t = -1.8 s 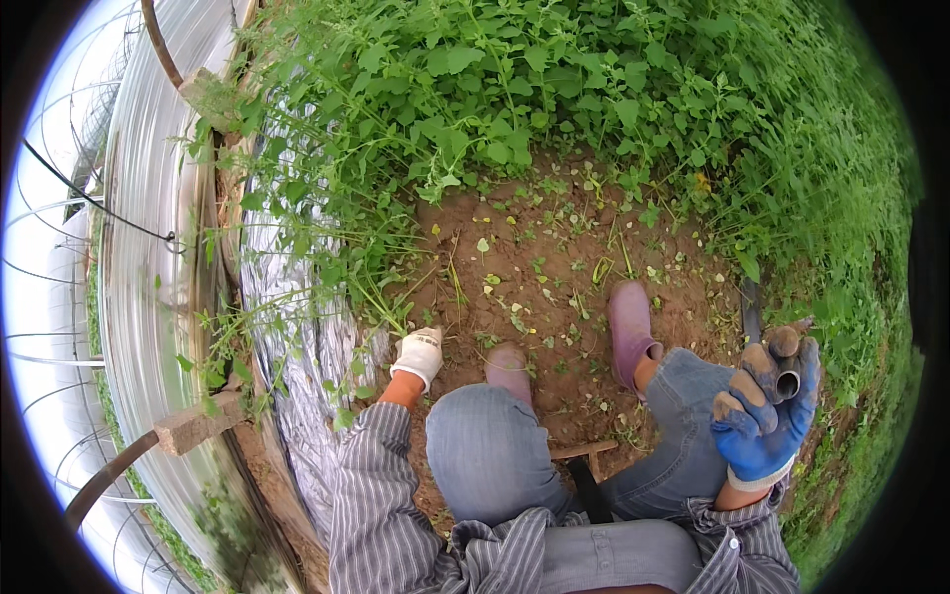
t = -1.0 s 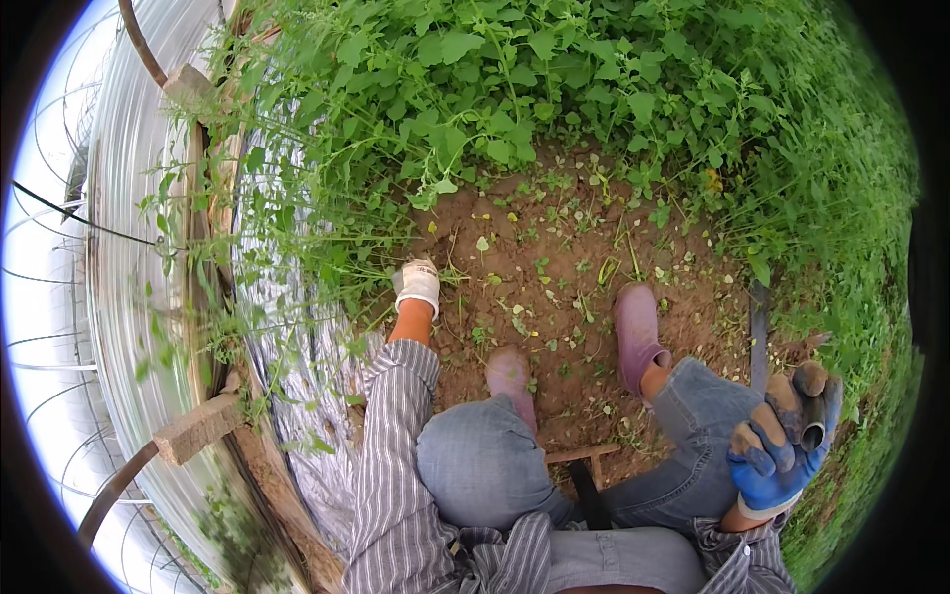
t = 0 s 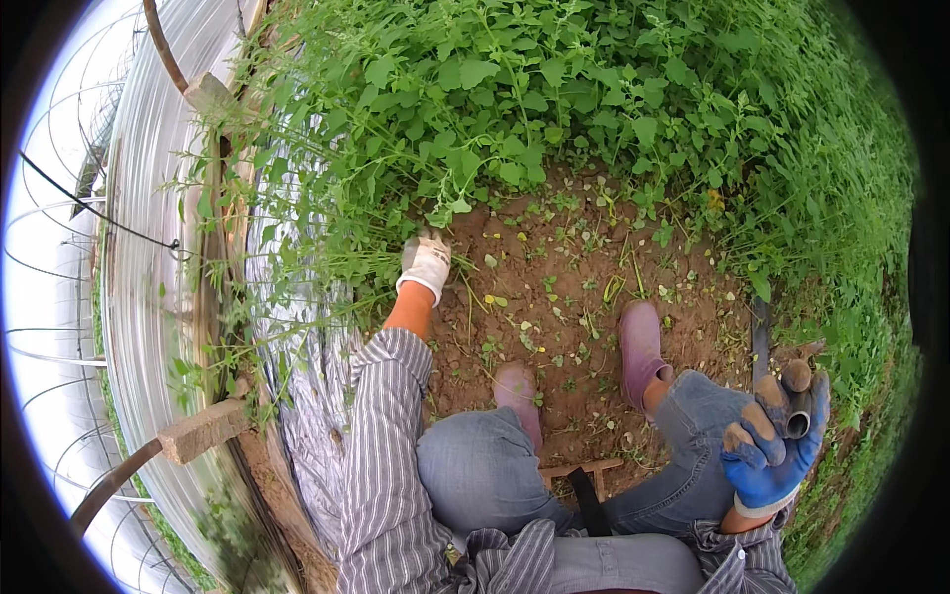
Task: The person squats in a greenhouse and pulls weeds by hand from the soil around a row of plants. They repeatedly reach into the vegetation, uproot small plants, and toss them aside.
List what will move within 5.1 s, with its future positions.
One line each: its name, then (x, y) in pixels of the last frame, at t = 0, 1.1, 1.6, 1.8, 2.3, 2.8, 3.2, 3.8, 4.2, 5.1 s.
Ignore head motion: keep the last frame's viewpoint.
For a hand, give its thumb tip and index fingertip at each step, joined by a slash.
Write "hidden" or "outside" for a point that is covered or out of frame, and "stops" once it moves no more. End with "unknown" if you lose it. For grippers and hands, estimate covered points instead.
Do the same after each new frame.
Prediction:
small metal hand hoe: (799, 398) (775, 357) (775, 340) (762, 347) (791, 366) (796, 383) (794, 394) (793, 408) (787, 399) (797, 411)
bunch of leafy weeds: (368, 260) (385, 369) (88, 354) hidden hidden hidden hidden hidden hidden hidden
bunch of long-stemmed weeds: hidden hidden hidden hidden (354, 291) (354, 291) (321, 276) (332, 297) (340, 316) (379, 341)
left hand: (437, 255)/(440, 244) (387, 333)/(383, 327) (124, 412)/(131, 405) (286, 412)/(288, 408) (467, 361)/(465, 341) (441, 242)/(445, 231) (397, 246)/(395, 238) (431, 255)/(430, 246) (445, 283)/(446, 268) (475, 326)/(473, 317)
right hand: (824, 378)/(804, 377) (799, 346)/(776, 338) (796, 334)/(771, 314) (791, 334)/(762, 319) (816, 356)/(797, 354) (819, 367)/(802, 362) (822, 375)/(802, 364) (816, 380)/(797, 373) (814, 374)/(792, 379) (819, 379)/(799, 384)

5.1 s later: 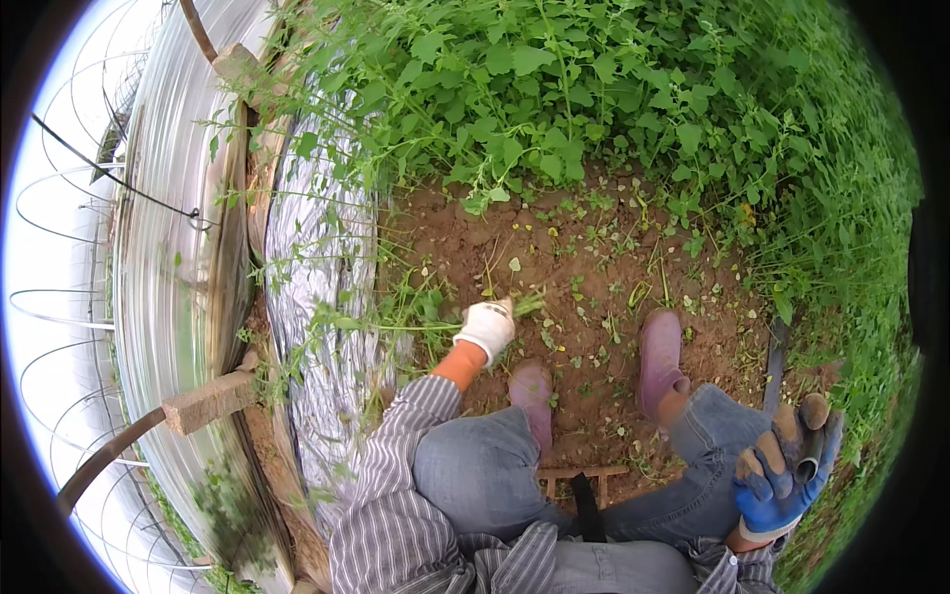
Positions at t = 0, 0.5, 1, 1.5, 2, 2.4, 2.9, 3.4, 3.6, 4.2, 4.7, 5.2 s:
small metal hand hoe: (812, 444) (816, 439) (816, 438) (811, 439) (822, 431) (827, 429) (817, 414) (795, 376) (775, 361) (766, 341) (701, 328) (710, 273)
bunch of long-stemmed weeds: (401, 327) (362, 312) (362, 316) (394, 340) (431, 336) (345, 345) (331, 357) (382, 415) (359, 405) (113, 399) hidden hidden
left hand: (499, 319)/(497, 310) (435, 288)/(434, 271) (436, 293)/(431, 285) (440, 305)/(427, 282) (500, 291)/(491, 273) (417, 327)/(420, 306) (391, 316)/(390, 316) (409, 371)/(403, 363) (330, 344)/(321, 334) (266, 421)/(264, 412) (340, 416)/(336, 406) (281, 344)/(276, 327)
right hand: (836, 414)/(818, 417) (838, 415)/(821, 413) (836, 412)/(821, 410) (834, 412)/(817, 405) (839, 418)/(825, 384) (838, 417)/(821, 381) (835, 401)/(813, 372) (822, 370)/(803, 361) (811, 356)/(787, 343) (789, 338)/(761, 316) (737, 324)/(703, 298) (727, 262)/(699, 251)

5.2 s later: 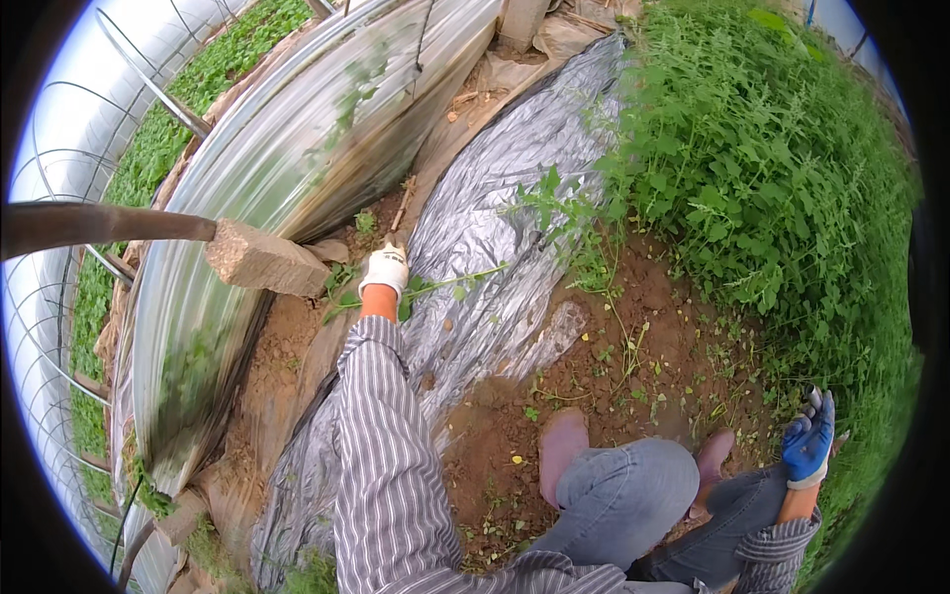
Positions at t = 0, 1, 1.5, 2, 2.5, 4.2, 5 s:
small metal hand hoe: (818, 402) (799, 384) (813, 402) (823, 410) (768, 423) (770, 368) (754, 347)
thin leafy weed stalk: (427, 285) (415, 293) (429, 178) hidden hidden hidden hidden
left hand: (396, 261)/(398, 240) (412, 311)/(407, 298) (414, 193)/(420, 184) (446, 235)/(444, 221) (833, 367)/(851, 327) (757, 295)/(761, 288) (767, 259)/(769, 250)
right hand: (828, 399)/(819, 388) (810, 378)/(800, 373) (819, 393)/(810, 391) (805, 405)/(791, 401) (710, 500)/(709, 478) (658, 546)/(653, 553) (763, 506)/(759, 506)

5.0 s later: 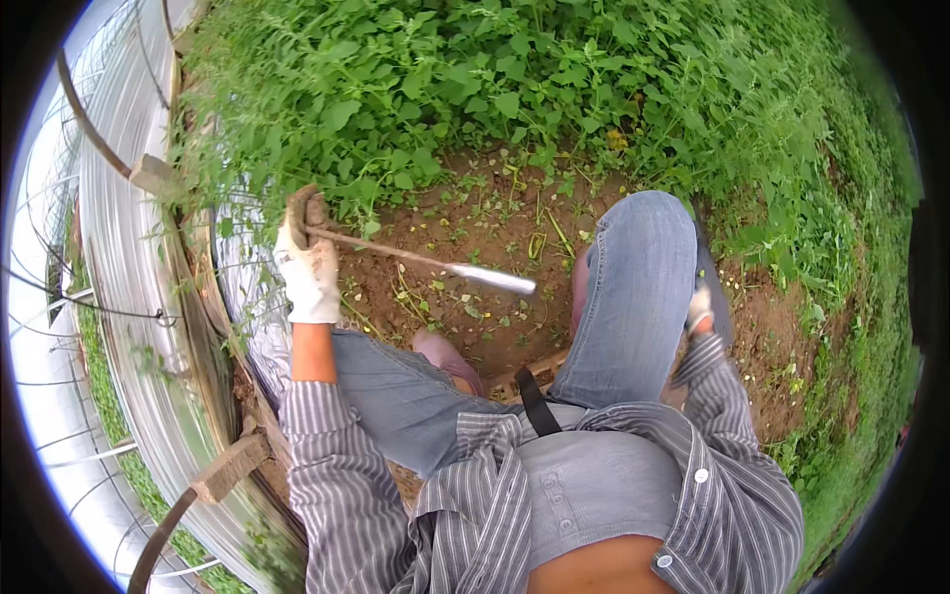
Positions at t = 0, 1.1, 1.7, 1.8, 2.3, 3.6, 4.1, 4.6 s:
small metal hand hoe: (404, 254) (492, 221) (521, 88) (521, 83) (631, 58) (672, 54) (677, 53) (681, 52)
left hand: (314, 212)/(318, 193) (438, 318)/(436, 316) (490, 298)/(489, 293) (509, 291)/(507, 282) (474, 329)/(485, 315) (452, 262)/(445, 246) (455, 229)/(447, 221) (420, 223)/(412, 218)
right hand: (685, 275)/(683, 275) (545, 233)/(536, 214) (577, 128)/(561, 125) (579, 120)/(559, 122) (650, 66)/(609, 61) (696, 65)/(656, 52) (709, 70)/(666, 58) (716, 79)/(675, 66)

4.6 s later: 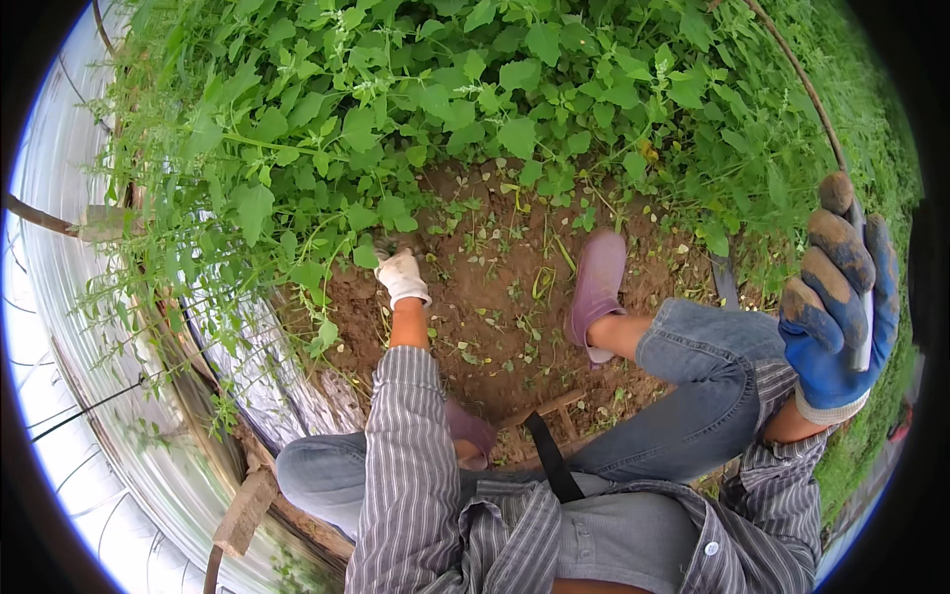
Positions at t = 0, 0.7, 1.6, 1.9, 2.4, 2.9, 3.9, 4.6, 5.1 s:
small metal hand hoe: (837, 156) (836, 172) (829, 181) (826, 180) (825, 182) (822, 185) (823, 184) (835, 199) (829, 202)
left hand: (425, 241)/(416, 233) (451, 249)/(438, 233) (439, 242)/(442, 241) (454, 247)/(430, 227) (477, 225)/(451, 197) (456, 226)/(452, 219) (491, 211)/(487, 193) (486, 246)/(496, 223) (502, 252)/(507, 230)
right hand: (867, 224)/(825, 176) (873, 243)/(838, 195) (864, 246)/(823, 204) (861, 244)/(820, 202) (863, 256)/(829, 225) (855, 253)/(824, 225) (863, 257)/(828, 224) (866, 268)/(836, 235) (867, 265)/(838, 235)

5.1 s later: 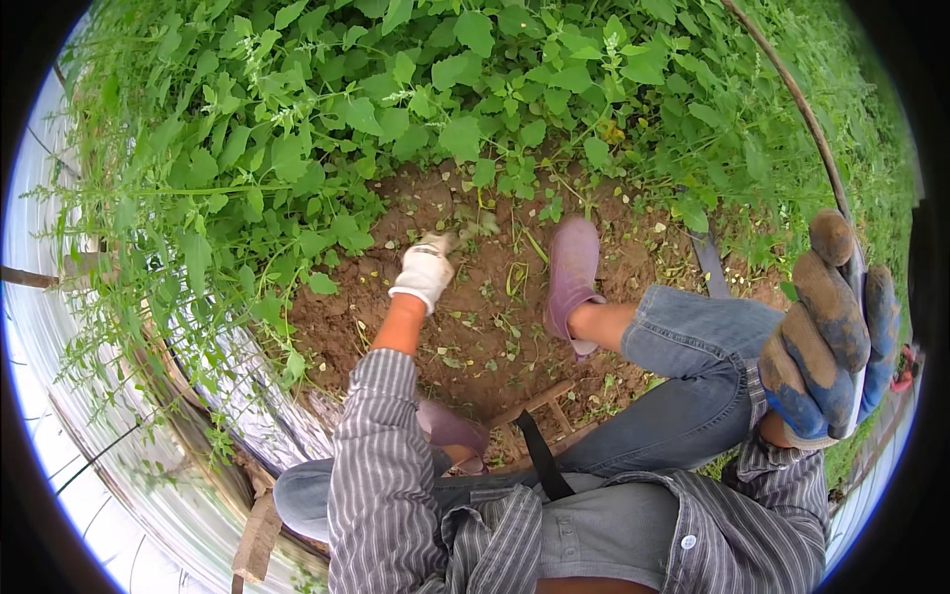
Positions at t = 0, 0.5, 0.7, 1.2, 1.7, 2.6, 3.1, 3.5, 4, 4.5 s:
small metal hand hoe: (836, 186) (860, 201) (862, 207) (857, 261) (780, 165) (642, 134) (452, 310) (607, 182) (639, 193) (560, 306)
left hand: (454, 255)/(457, 230) (446, 271)/(458, 253) (466, 293)/(486, 275) (470, 329)/(490, 307) (461, 329)/(464, 302) (305, 472)/(303, 467) (339, 366)/(337, 338) (319, 391)/(321, 363) (304, 368)/(298, 356) (334, 434)/(331, 432)
right hand: (883, 266)/(850, 232) (887, 267)/(858, 226) (890, 269)/(855, 216) (885, 281)/(832, 222) (840, 258)/(746, 189) (630, 197)/(480, 122) (453, 249)/(350, 239) (718, 215)/(529, 162) (758, 257)/(599, 223) (691, 342)/(486, 315)

